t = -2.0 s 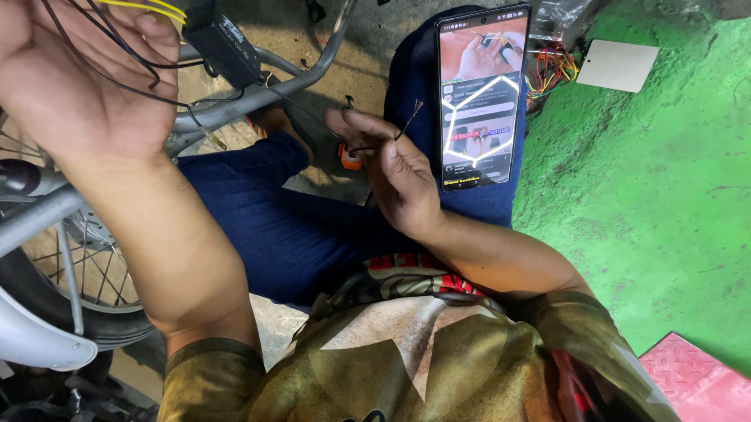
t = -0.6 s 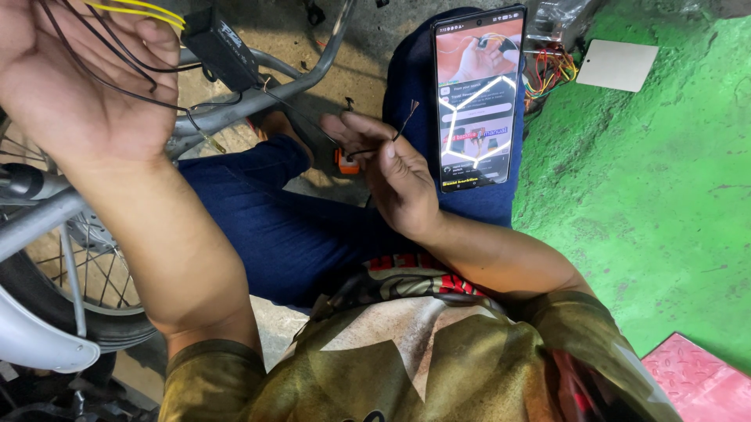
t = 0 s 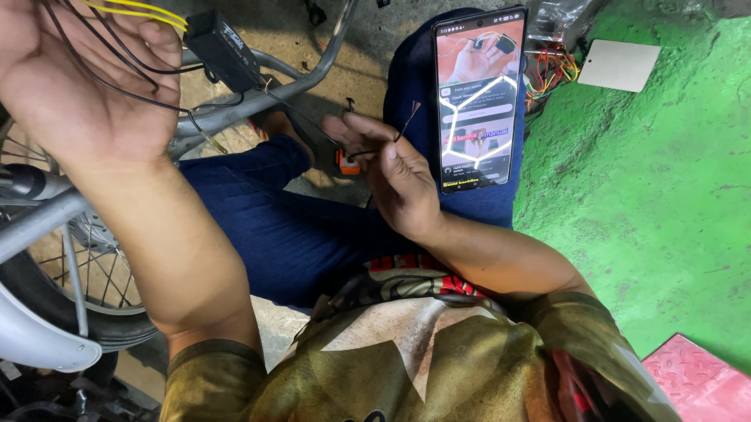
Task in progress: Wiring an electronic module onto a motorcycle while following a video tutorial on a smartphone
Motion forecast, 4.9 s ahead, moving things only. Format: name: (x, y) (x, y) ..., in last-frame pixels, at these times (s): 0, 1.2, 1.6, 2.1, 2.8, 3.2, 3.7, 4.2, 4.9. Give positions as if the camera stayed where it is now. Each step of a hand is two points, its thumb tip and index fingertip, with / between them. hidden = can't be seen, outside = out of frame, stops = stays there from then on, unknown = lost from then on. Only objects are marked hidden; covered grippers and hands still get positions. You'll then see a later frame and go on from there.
left hand: outside outside outside outside outside stops

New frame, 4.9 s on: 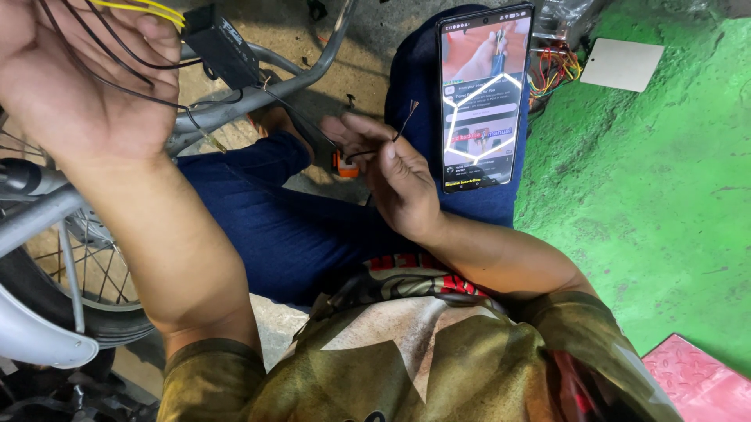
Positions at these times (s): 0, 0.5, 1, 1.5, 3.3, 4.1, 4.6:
black electronic module with wires and orange switch: (222, 47) (220, 45) (221, 47) (222, 50) (236, 57) (303, 72) (302, 76)
right hand: (386, 149)/(348, 119) (385, 147)/(347, 118) (386, 147)/(349, 118) (387, 149)/(347, 117) (374, 151)/(342, 126) (351, 155)/(338, 128) (350, 152)/(336, 131)

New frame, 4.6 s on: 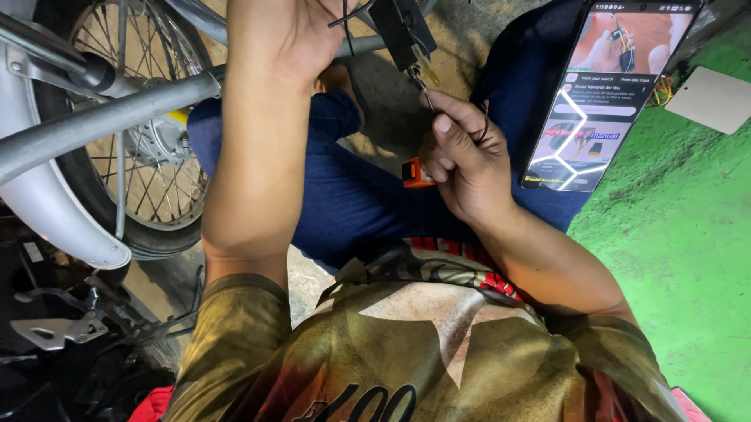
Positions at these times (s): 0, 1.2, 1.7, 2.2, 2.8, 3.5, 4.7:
black electronic module with wires and orange switch: (402, 29) (423, 44) (421, 31) (419, 40) (413, 45) (407, 52) (390, 33)
left hand: (247, 56)/(268, 58) outside unknown
right hand: (438, 120)/(426, 95) (440, 119)/(430, 98) (442, 118)/(433, 95) (441, 121)/(434, 96) (438, 124)/(429, 97) (426, 132)/(417, 100) (592, 132)/(664, 53)

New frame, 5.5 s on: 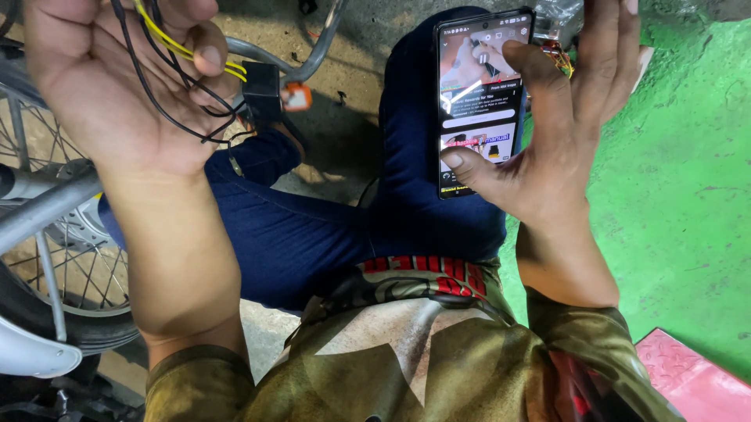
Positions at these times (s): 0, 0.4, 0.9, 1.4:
right hand: (449, 153)/(502, 51) (443, 159)/(485, 64) (497, 136)/(531, 70) (511, 137)/(509, 69)

